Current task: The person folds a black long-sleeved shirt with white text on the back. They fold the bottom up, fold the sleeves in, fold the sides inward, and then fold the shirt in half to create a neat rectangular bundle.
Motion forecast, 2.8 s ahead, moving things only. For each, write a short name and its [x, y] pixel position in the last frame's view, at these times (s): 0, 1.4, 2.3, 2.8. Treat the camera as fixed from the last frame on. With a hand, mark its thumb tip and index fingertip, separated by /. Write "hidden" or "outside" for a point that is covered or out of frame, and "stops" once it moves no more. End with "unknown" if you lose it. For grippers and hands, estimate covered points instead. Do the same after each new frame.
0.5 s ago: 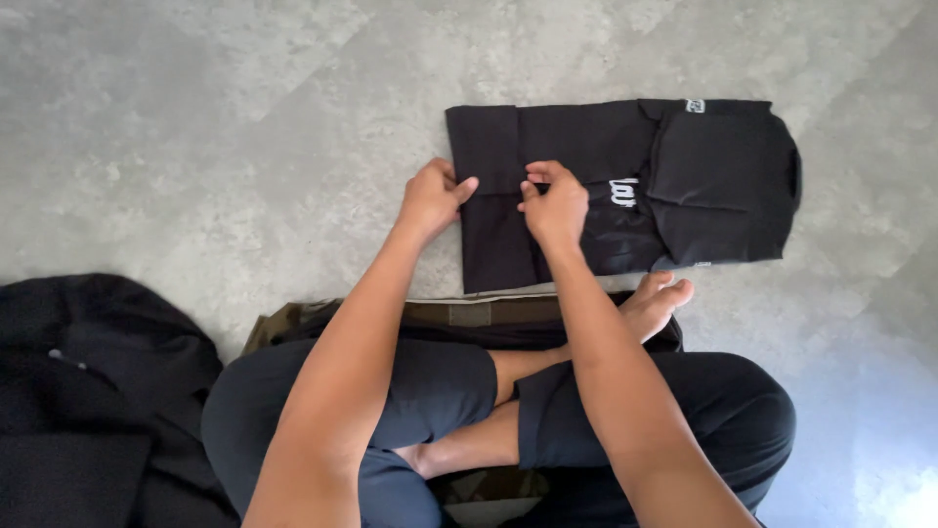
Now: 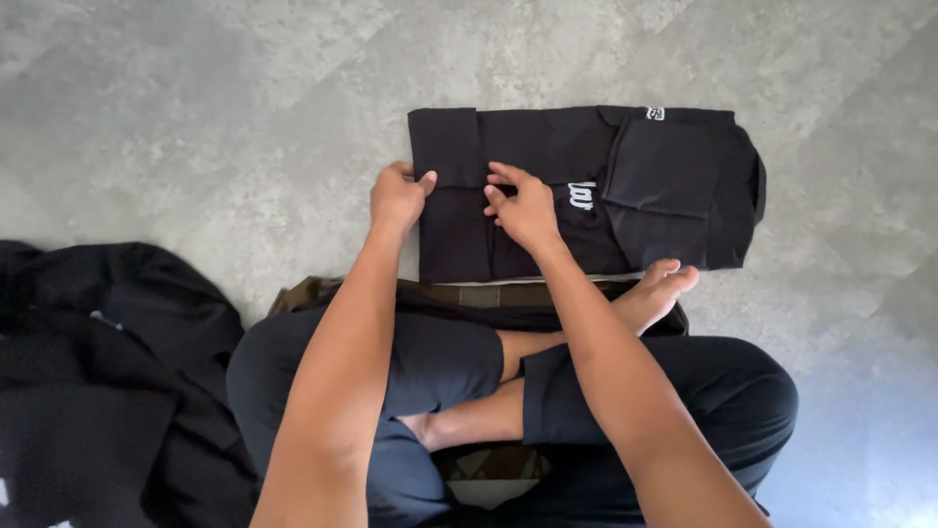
black shirt with white text: [583, 191] [620, 197] [539, 196] [564, 187]
left hand: [436, 176]/[422, 175] [511, 205]/[513, 182] [415, 175]/[417, 168] [453, 180]/[453, 169]
right hand: [491, 189]/[493, 167] [528, 172]/[536, 165] [507, 183]/[510, 179] [599, 177]/[606, 174]

